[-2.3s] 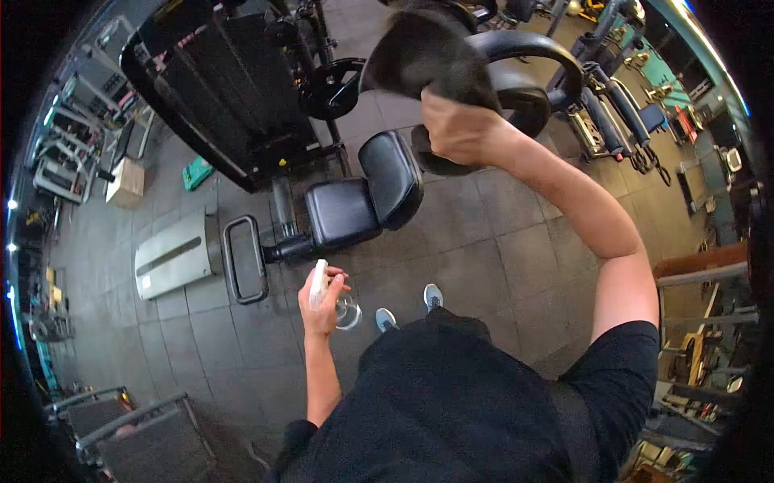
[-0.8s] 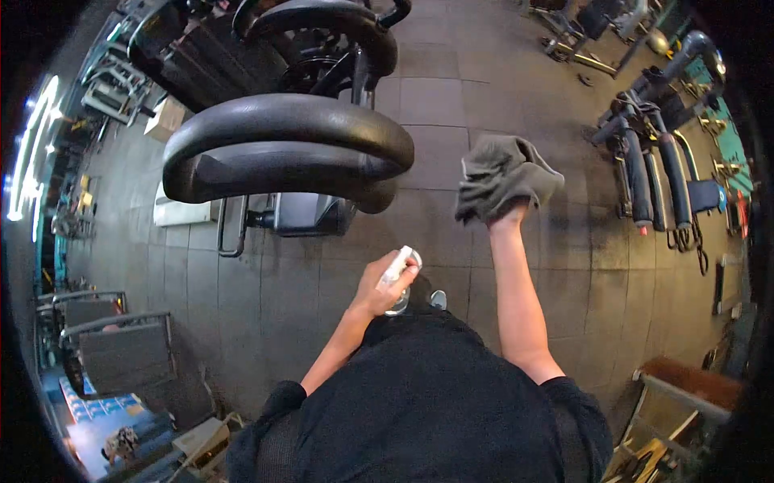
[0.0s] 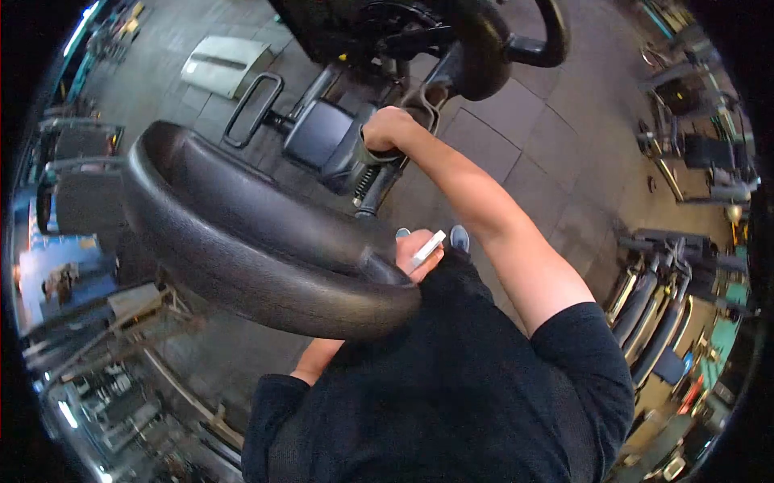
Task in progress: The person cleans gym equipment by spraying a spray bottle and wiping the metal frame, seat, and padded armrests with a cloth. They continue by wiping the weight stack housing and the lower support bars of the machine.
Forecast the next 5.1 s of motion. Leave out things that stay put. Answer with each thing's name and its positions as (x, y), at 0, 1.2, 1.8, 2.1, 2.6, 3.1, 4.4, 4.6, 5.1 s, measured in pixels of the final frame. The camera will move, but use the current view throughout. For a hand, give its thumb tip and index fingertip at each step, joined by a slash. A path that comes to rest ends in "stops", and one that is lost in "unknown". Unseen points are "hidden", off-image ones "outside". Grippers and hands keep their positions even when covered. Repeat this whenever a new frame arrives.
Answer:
clear spray bottle with white trigger: (426, 251) (444, 279) (436, 330) (435, 329) (429, 290) (446, 261) (433, 296) (432, 282) (457, 229)
gray cleaning cloth: (377, 147) (372, 154) (306, 204) (399, 192) outside outside outside outside outside
left hand: (442, 254)/(439, 248) (446, 263)/(442, 260) (431, 313)/(428, 311) (433, 309)/(430, 305) (433, 272)/(431, 271) (448, 237)/(447, 235) (428, 277)/(429, 275) (435, 261)/(434, 260) (460, 210)/(456, 207)
right hand: (370, 143)/(377, 142) (381, 168)/(372, 157) (307, 202)/(275, 169) (430, 162)/(405, 163) outside outside outside outside (473, 21)/outside

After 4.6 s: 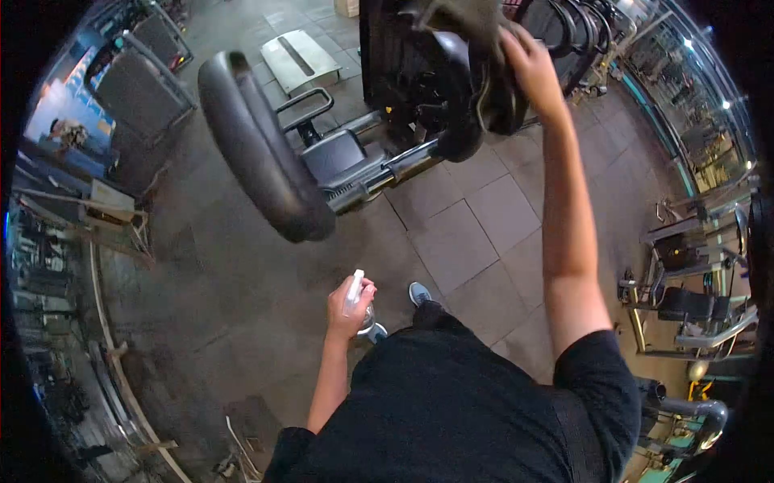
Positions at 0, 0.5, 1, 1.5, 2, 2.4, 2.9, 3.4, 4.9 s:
clear spray bottle with white trigger: (359, 304) (399, 266) (450, 238) (501, 163) (503, 157) (496, 159) (492, 159) (493, 156) (393, 293)
gray cleaning cloth: (479, 42) (505, 72) (426, 6) (471, 146) (403, 11) (485, 108) (395, 2) (416, 48) (467, 176)
left hand: (370, 288)/(369, 287) (409, 252)/(407, 249) (455, 219)/(450, 216) (505, 140)/(475, 123) (500, 132)/(489, 137) (498, 139)/(479, 139) (502, 138)/(478, 131) (507, 132)/(489, 127) (395, 267)/(387, 256)
right hand: (501, 39)/(499, 21) (484, 106)/(483, 86) (408, 37)/(395, 25) (462, 162)/(449, 142) (395, 20)/(379, 26) (466, 111)/(463, 82) (387, 4)/(371, 5) (406, 21)/(406, 17) (456, 167)/(444, 150)

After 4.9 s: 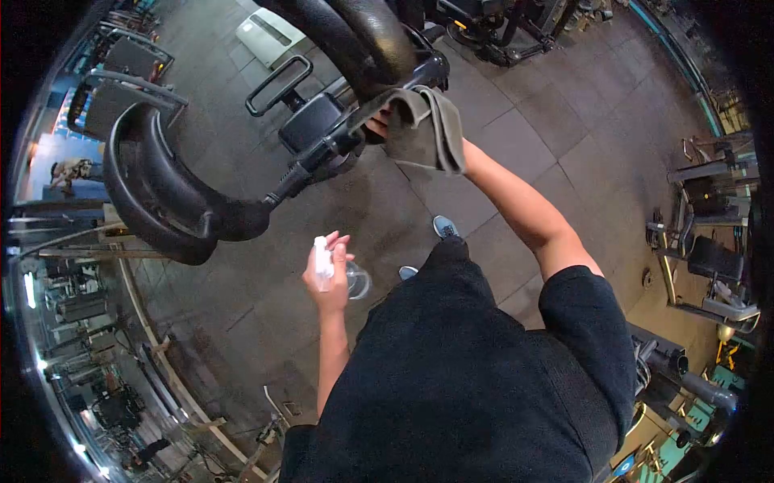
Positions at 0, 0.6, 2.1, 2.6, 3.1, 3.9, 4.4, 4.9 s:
clear spray bottle with white trigger: (341, 272) (432, 187) (448, 249) (485, 205) (494, 193) (492, 186) (497, 178) (504, 199)
gray cleaning cloth: (421, 127) (507, 204) (406, 95) (366, 135) (370, 139) (362, 148) (388, 126) (380, 125)
left hand: (338, 246)/(333, 233) (435, 155)/(426, 155) (435, 226)/(432, 235) (459, 202)/(458, 204) (469, 191)/(468, 195) (470, 183)/(468, 187) (480, 171)/(478, 176) (484, 192)/(482, 197)
right hand: (406, 119)/(386, 105) (527, 190)/(505, 191) (418, 96)/(404, 74) (374, 135)/(375, 120) (378, 140)/(363, 126) (346, 157)/(335, 149) (375, 136)/(364, 123) (382, 126)/(368, 114)

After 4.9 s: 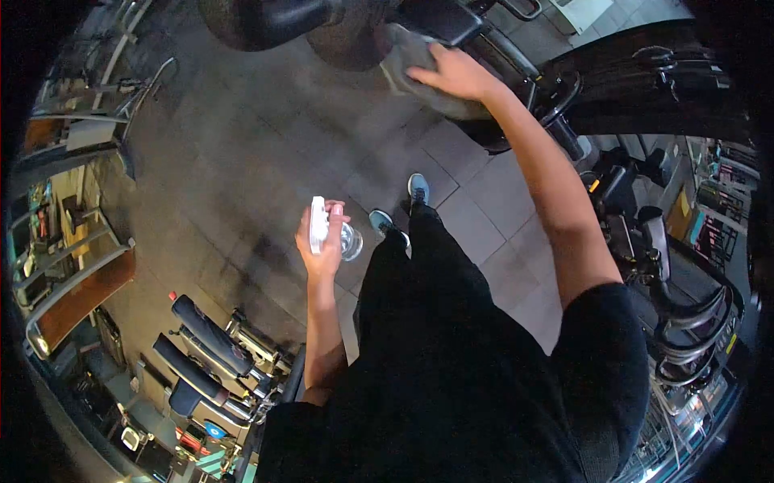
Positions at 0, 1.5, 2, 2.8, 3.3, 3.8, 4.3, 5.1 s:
clear spray bottle with white trigger: (335, 234) (394, 260) (426, 270) (411, 262) (408, 264) (387, 270) (409, 281) (398, 257)
gray cleaning cloth: (417, 72) (409, 76) (433, 91) (389, 56) (475, 127) (417, 89) (417, 81) (393, 64)
left hand: (337, 208)/(335, 207) (389, 235)/(386, 238) (421, 244)/(417, 246) (406, 237)/(400, 236) (408, 238)/(401, 239) (379, 246)/(377, 247) (399, 257)/(397, 257) (387, 234)/(385, 235)
right hand: (412, 74)/(433, 58) (391, 72)/(411, 53) (424, 89)/(450, 71) (371, 28)/(382, 24) (474, 150)/(480, 102) (387, 64)/(422, 45) (392, 53)/(410, 40) (354, 25)/(350, 14)

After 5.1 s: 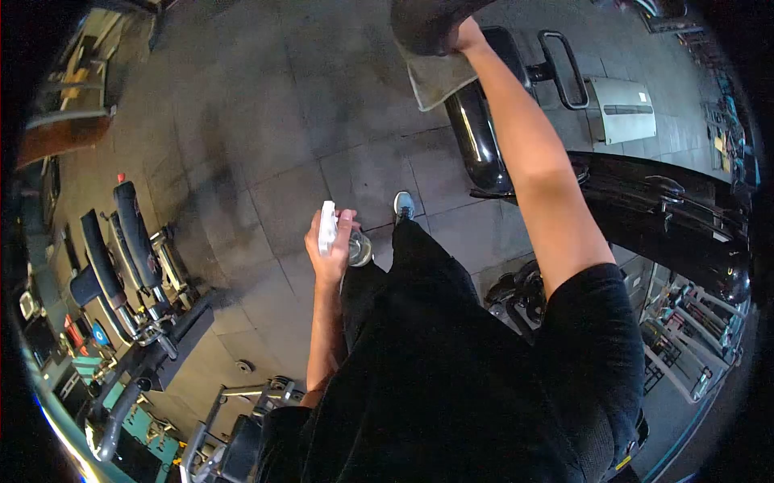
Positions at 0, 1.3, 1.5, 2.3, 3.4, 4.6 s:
clear spray bottle with white trigger: (345, 240) (351, 242) (346, 247) (351, 236) (319, 273) (298, 286)
gray cleaning cloth: (435, 75) (447, 85) (475, 171) (455, 101) (494, 186) (459, 69)
left hand: (346, 214)/(344, 215) (358, 216)/(352, 215) (355, 222)/(349, 222) (361, 212)/(355, 210) (320, 253)/(320, 256) (293, 266)/(296, 267)
right hand: (426, 24)/(430, 13) (446, 49)/(459, 45) (481, 147)/(501, 146) (449, 58)/(469, 58) (487, 174)/(527, 145) (447, 25)/(457, 1)

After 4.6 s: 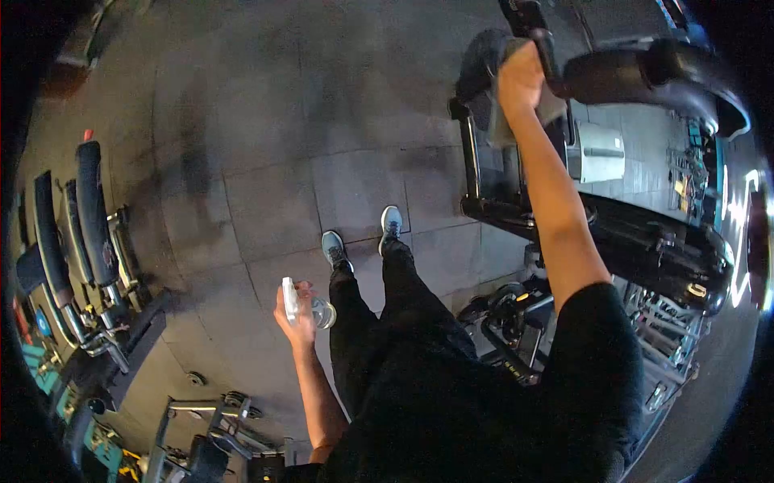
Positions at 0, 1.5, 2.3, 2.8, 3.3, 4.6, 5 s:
clear spray bottle with white trigger: (308, 309) (398, 273) (527, 236) (501, 224) (529, 274) (518, 208) (515, 216)
gray cleaning cloth: (514, 103) (526, 229) (534, 385) (494, 363) (540, 358) (526, 297) (527, 294)
left hand: (305, 284)/(305, 285) (424, 251)/(416, 250) (545, 255)/(538, 243) (515, 251)/(511, 236) (542, 284)/(539, 277) (554, 227)/(542, 207) (552, 232)/(539, 213)
right hand: (515, 58)/(534, 41) (557, 221)/(545, 214) (541, 423)/(554, 404) (492, 411)/(511, 374) (540, 399)/(550, 374) (544, 331)/(544, 306) (545, 330)/(545, 304)

